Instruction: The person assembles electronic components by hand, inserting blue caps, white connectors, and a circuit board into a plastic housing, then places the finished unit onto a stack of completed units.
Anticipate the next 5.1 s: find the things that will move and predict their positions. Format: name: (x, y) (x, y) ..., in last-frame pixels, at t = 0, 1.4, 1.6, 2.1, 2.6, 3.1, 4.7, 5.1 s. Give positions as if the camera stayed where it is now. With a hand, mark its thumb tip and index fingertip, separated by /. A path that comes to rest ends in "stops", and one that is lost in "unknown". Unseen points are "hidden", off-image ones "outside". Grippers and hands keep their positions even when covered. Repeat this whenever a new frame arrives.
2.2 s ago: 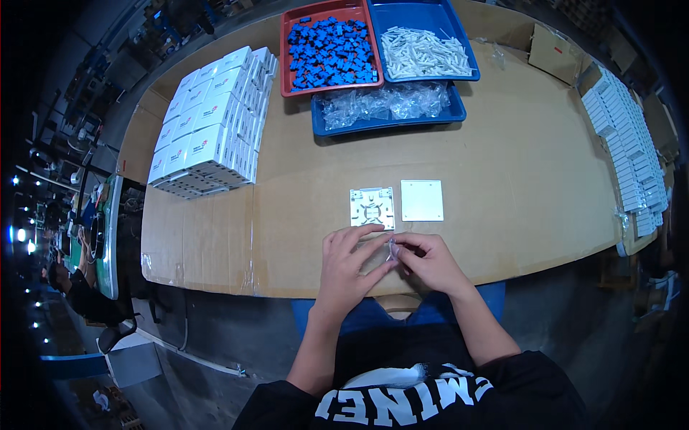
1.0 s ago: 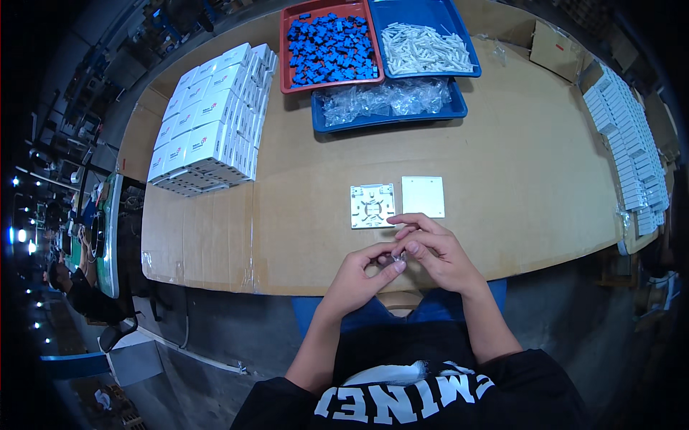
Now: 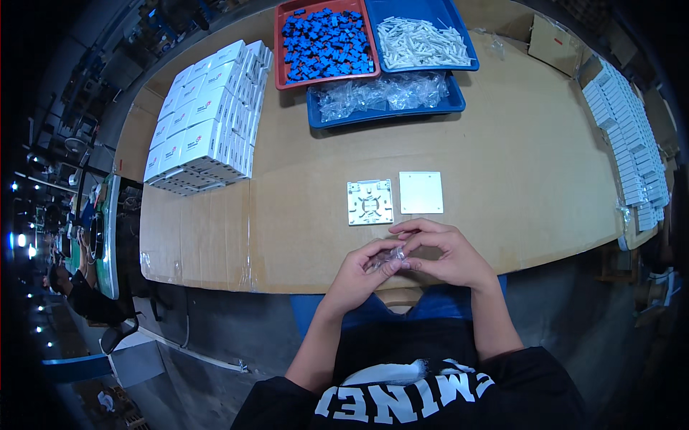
small clear plastic bag: (390, 257) (392, 265) (393, 260) (380, 246) (381, 248) (381, 249) (390, 253) (386, 254)
small metal screw: hidden hidden hidden hidden hidden (417, 45) (391, 244) hidden
left hand: (399, 260)/(405, 247) (385, 249)/(405, 253) (383, 247)/(405, 252) (362, 231)/(392, 232) (365, 232)/(397, 232) (367, 231)/(399, 230) (378, 234)/(401, 241) (376, 230)/(400, 232)
right hand: (407, 266)/(403, 256) (403, 265)/(385, 266) (402, 255)/(390, 264) (441, 95)/(437, 92) (424, 54)/(421, 54) (418, 48)/(418, 45) (397, 240)/(391, 240) (380, 252)/(388, 257)

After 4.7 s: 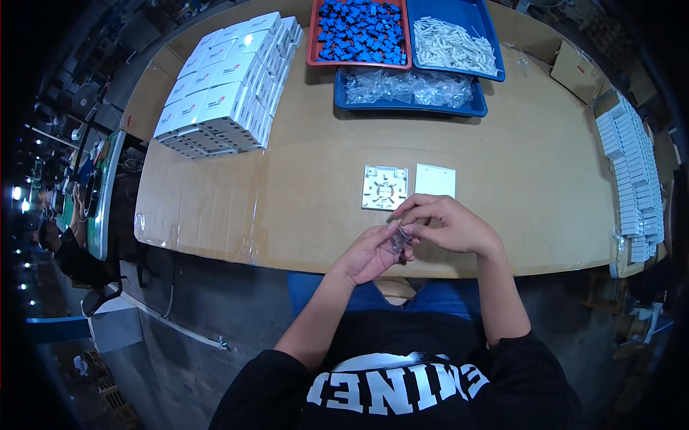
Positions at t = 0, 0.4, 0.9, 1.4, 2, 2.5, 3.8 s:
white plastic wall plug: hidden hidden hidden hidden hidden (447, 4) (404, 231)
left hand: (391, 220)/(412, 230) (389, 216)/(411, 222) (385, 220)/(410, 227) (388, 219)/(418, 226) (388, 222)/(420, 231) (396, 218)/(427, 227) (390, 220)/(412, 226)
right hand: (410, 228)/(404, 228) (393, 237)/(397, 245) (392, 240)/(396, 245) (455, 54)/(453, 52) (436, 23)/(427, 17) (445, 7)/(446, 1) (412, 226)/(404, 222)

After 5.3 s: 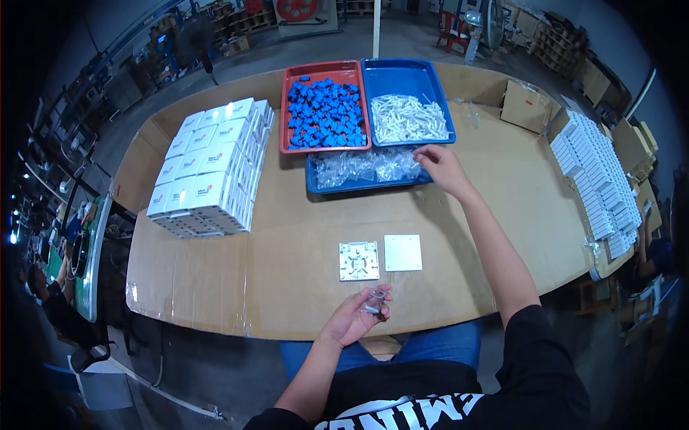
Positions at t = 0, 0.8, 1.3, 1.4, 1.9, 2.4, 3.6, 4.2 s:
small clear plastic bag: (374, 302) (377, 302) (376, 300) (376, 299) (370, 298) (392, 294) (400, 312) (395, 309)
white plastic wall plug: (371, 310) (374, 309) (374, 308) (374, 307) (370, 306) (390, 304) hidden hidden
white plastic wall plug: hidden hidden (412, 128) (420, 123) (438, 151) (412, 265) hidden hidden
left hand: (364, 290)/(388, 288) (369, 290)/(392, 287) (366, 286)/(391, 286) (365, 285)/(392, 285) (358, 289)/(383, 283) (378, 280)/(402, 277) (390, 294)/(412, 294) (382, 292)/(405, 294)
right hand: (419, 158)/(416, 158) (408, 130)/(406, 131) (406, 131)/(407, 129) (410, 124)/(410, 122) (448, 151)/(443, 148) (417, 261)/(414, 255) (402, 302)/(392, 304) (394, 297)/(389, 303)

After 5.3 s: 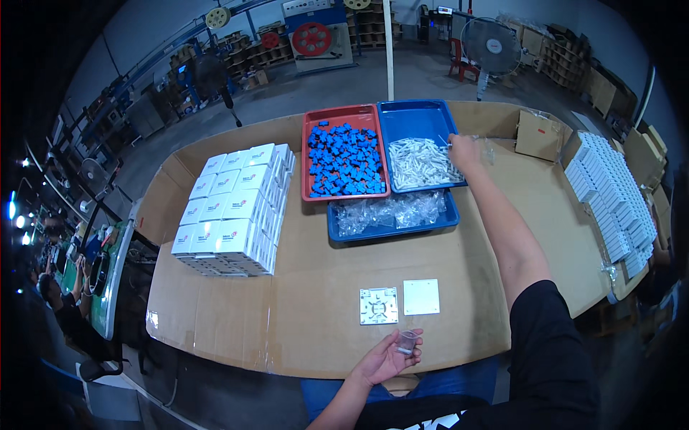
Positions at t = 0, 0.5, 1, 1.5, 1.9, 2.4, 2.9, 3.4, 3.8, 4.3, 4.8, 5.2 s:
small clear plastic bag: (407, 343) (407, 344) (406, 343) (405, 342) (403, 341) (407, 338) (409, 343) (410, 345) (410, 343) (409, 345) (411, 347) (412, 361)
white plastic wall plug: hidden hidden (445, 145) (452, 127) (468, 166) (426, 314) (414, 337) hidden hidden hidden hidden hidden
left hand: (393, 331)/(420, 331) (394, 331)/(421, 333) (393, 331)/(420, 332) (394, 330)/(420, 331) (390, 331)/(416, 330) (391, 328)/(418, 325) (401, 328)/(423, 334) (402, 329)/(424, 337) (402, 328)/(423, 333) (400, 334)/(422, 335) (404, 341)/(424, 333) (417, 356)/(429, 351)
right hand: (453, 147)/(451, 144) (450, 147)/(449, 145) (445, 150)/(447, 148) (453, 131)/(446, 128) (478, 172)/(465, 152) (432, 313)/(430, 306) (420, 333)/(416, 329) (416, 335)/(408, 342) (411, 337)/(406, 341) (421, 318)/(417, 321) (470, 178)/(469, 172) (472, 172)/(472, 170)

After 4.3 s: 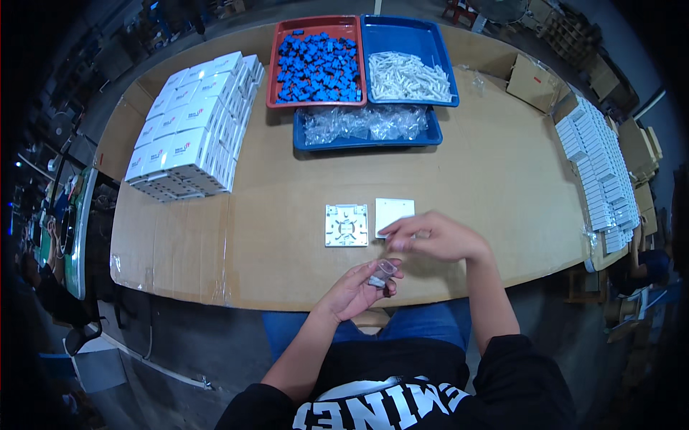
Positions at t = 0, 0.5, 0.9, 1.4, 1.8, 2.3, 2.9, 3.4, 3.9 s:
small clear plastic bag: (381, 274) (383, 277) (385, 294) (390, 299) (387, 248) (399, 260) (388, 260) (389, 242) (377, 249)
thin translucent plastic sleeve: hidden hidden (453, 96) (478, 113) (423, 208) (406, 245) hidden hidden hidden
left hand: (372, 260)/(396, 264) (376, 270)/(398, 262) (390, 288)/(403, 283) (385, 287)/(407, 278) (362, 230)/(401, 225) (381, 242)/(412, 242) (375, 239)/(400, 245) (385, 245)/(393, 240) (365, 241)/(365, 232)
right hand: (397, 243)/(391, 246) (458, 102)/(457, 96) (461, 97)/(461, 96) (490, 126)/(486, 121) (453, 204)/(454, 195) (420, 244)/(416, 239) (407, 262)/(401, 252) (393, 241)/(395, 223) (385, 237)/(384, 228)

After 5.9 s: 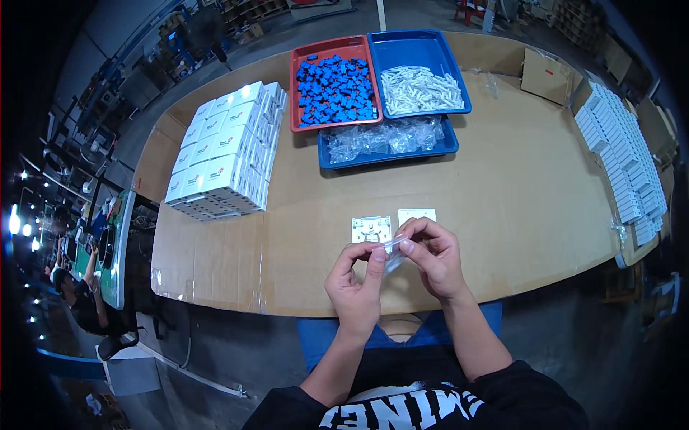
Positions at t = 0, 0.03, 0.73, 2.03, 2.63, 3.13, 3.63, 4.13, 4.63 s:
small clear plastic bag: (393, 255) (393, 255) (397, 258) (396, 260) (395, 258) (392, 255) (392, 252) (395, 249) (399, 236)
right hand: (403, 246)/(403, 241) (402, 247)/(401, 242) (400, 253)/(402, 248) (397, 252)/(396, 248) (399, 249)/(399, 246) (400, 240)/(396, 233) (405, 238)/(403, 235) (409, 238)/(407, 235) (400, 252)/(396, 218)

